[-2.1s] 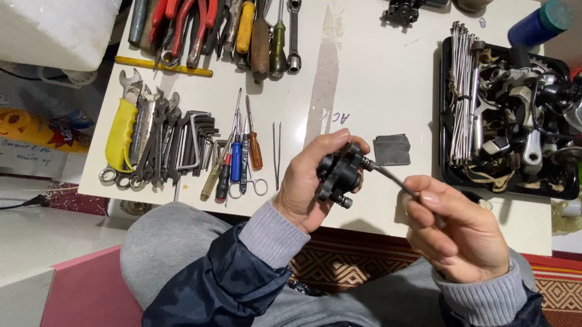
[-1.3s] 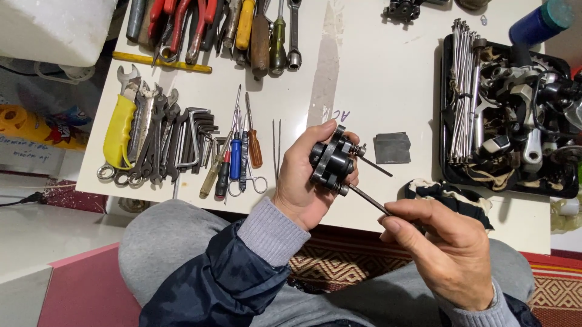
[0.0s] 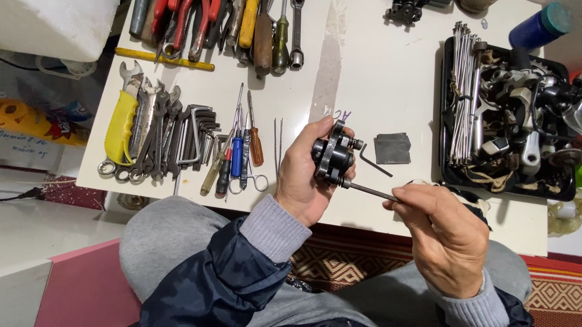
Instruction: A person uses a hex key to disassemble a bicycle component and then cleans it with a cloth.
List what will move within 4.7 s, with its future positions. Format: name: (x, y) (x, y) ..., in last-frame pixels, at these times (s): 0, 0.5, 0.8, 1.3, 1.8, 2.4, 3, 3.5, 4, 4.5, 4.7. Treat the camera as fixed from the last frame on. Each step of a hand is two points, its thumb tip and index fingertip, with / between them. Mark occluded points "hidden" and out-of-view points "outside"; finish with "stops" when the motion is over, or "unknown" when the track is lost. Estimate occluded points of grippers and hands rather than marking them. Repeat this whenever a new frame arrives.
large hex key: (378, 193) (380, 193) (376, 195) (378, 201) (377, 197) (378, 206) (379, 192) (374, 195) (378, 201) stops
right hand: (394, 208)/(395, 194) (415, 223)/(405, 195) (410, 218)/(401, 203) (407, 219)/(405, 188) (413, 202)/(396, 198) (429, 200)/(411, 185) (414, 202)/(394, 214) (395, 235)/(395, 204) (420, 214)/(406, 198) (409, 221)/(408, 192) (397, 213)/(401, 200)

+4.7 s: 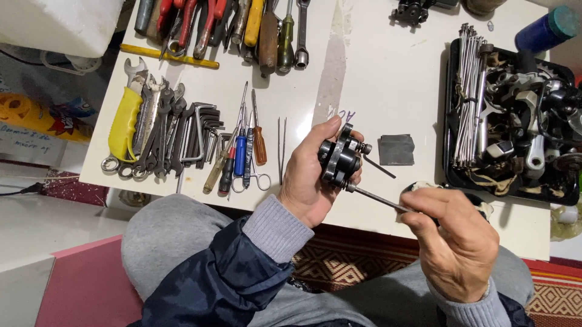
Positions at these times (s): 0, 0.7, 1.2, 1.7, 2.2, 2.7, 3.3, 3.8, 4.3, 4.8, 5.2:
black bicycle brake caliper: (340, 158) (338, 156) (341, 162) (341, 163) (343, 163) (345, 164) (343, 161) (347, 168) (343, 166) (343, 167) (346, 170)
large hex key: (385, 202) (401, 186) (397, 176) (397, 176) (399, 176) (398, 176) (406, 172) (407, 183) (403, 175) (401, 180) (403, 185)
left hand: (332, 121)/(342, 124) (327, 119)/(341, 124) (336, 125)/(361, 144) (338, 125)/(359, 143) (341, 127)/(357, 143) (341, 128)/(358, 141) (338, 123)/(364, 143) (344, 128)/(361, 140) (343, 131)/(364, 146) stops
right hand: (402, 214)/(405, 202) (429, 204)/(414, 192) (417, 202)/(417, 184) (410, 201)/(420, 185) (424, 193)/(429, 186) (427, 194)/(417, 179) (411, 218)/(437, 179) (450, 174)/(430, 175) (431, 194)/(416, 192) (433, 208)/(429, 190) (441, 204)/(431, 195)

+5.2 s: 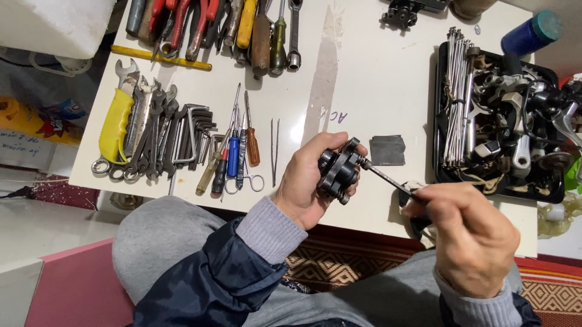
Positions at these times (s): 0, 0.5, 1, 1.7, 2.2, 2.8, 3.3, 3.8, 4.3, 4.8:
large hex key: (396, 184) (395, 185) (394, 179) (394, 186) (396, 189) (394, 181) (393, 180) (391, 182) (393, 179) (386, 197)
left hand: (339, 134)/(357, 146) (338, 134)/(359, 148) (335, 132)/(357, 146) (336, 132)/(349, 140) (338, 133)/(352, 144) (337, 133)/(354, 144) (337, 131)/(356, 145) (335, 132)/(350, 144) (336, 131)/(357, 148) (329, 127)/(352, 144)
right hand: (432, 203)/(423, 194) (419, 207)/(432, 183) (426, 194)/(409, 185) (411, 233)/(417, 200) (449, 187)/(425, 183) (418, 194)/(424, 187) (414, 195)/(420, 188) (411, 196)/(417, 192) (414, 191)/(420, 186) (412, 212)/(415, 207)

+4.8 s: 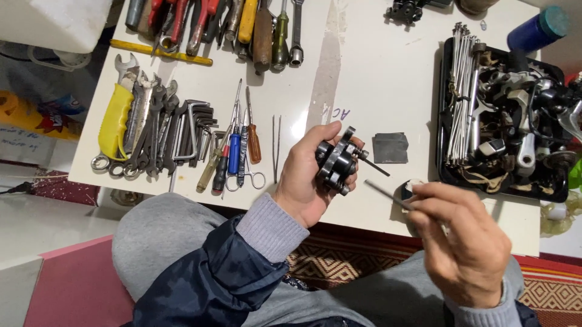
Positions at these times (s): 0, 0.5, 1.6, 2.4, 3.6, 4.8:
black bicycle brake caliper: (337, 161) (338, 160) (335, 158) (334, 155) (353, 156) (350, 158)
large hex key: (389, 196) (376, 205) (374, 202) (376, 200) (393, 189) (400, 186)
left hand: (332, 124)/(356, 142) (331, 126)/(348, 135) (326, 124)/(339, 130) (323, 121)/(334, 125) (337, 126)/(355, 143) (346, 126)/(362, 142)
right hand: (415, 212)/(418, 207) (395, 222)/(400, 218) (396, 211)/(399, 212) (387, 252)/(396, 210) (418, 190)/(408, 174) (408, 234)/(426, 194)

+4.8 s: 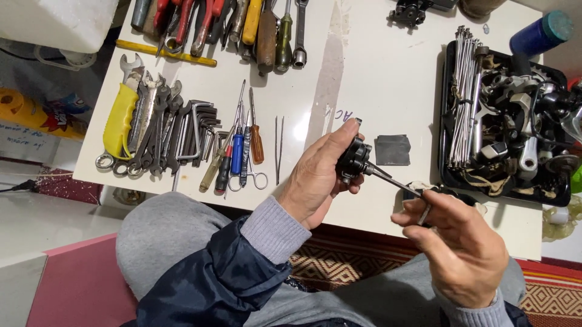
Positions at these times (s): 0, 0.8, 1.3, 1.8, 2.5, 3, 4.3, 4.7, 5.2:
black bicycle brake caliper: (353, 157) (356, 163) (356, 160) (354, 158) (367, 154) (369, 157) (379, 163) (361, 164) (357, 161)
large hex key: (402, 186) (400, 202) (399, 193) (402, 191) (409, 184) (410, 192) (427, 176) (414, 182) (408, 182)
left hand: (348, 126)/(364, 141) (356, 131)/(371, 148) (353, 129)/(369, 146) (351, 129)/(368, 143) (352, 130)/(376, 138) (356, 130)/(379, 141) (372, 149)/(389, 131) (354, 131)/(384, 137) (352, 129)/(378, 135)
right hand: (409, 234)/(428, 194) (430, 218)/(435, 193) (426, 211)/(415, 208) (428, 234)/(426, 199) (451, 197)/(431, 187) (458, 178)/(425, 191) (454, 200)/(451, 190) (435, 207)/(435, 195) (425, 213)/(430, 197)

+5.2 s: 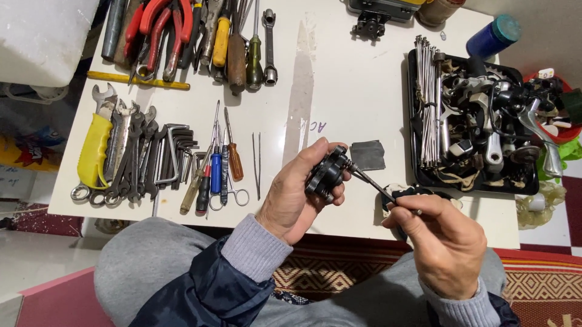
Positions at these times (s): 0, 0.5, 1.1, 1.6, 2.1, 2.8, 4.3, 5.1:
black bicycle brake caliper: (327, 174) (327, 176) (326, 177) (338, 183) (342, 177) (345, 181) (340, 176) (337, 176)
large hex key: (379, 189) (375, 188) (373, 190) (385, 196) (399, 194) (397, 195) (396, 195) (399, 200)
left hand: (318, 145)/(346, 147) (320, 146)/(341, 149) (323, 150)/(343, 152) (337, 166)/(354, 153) (361, 203)/(362, 152) (363, 208)/(361, 153) (360, 202)/(357, 154) (355, 198)/(359, 155)
right hand: (397, 217)/(401, 201) (390, 217)/(394, 204) (404, 212)/(393, 200) (406, 207)/(415, 185) (405, 208)/(405, 190) (405, 198)/(392, 198) (431, 202)/(425, 197) (409, 215)/(410, 195)

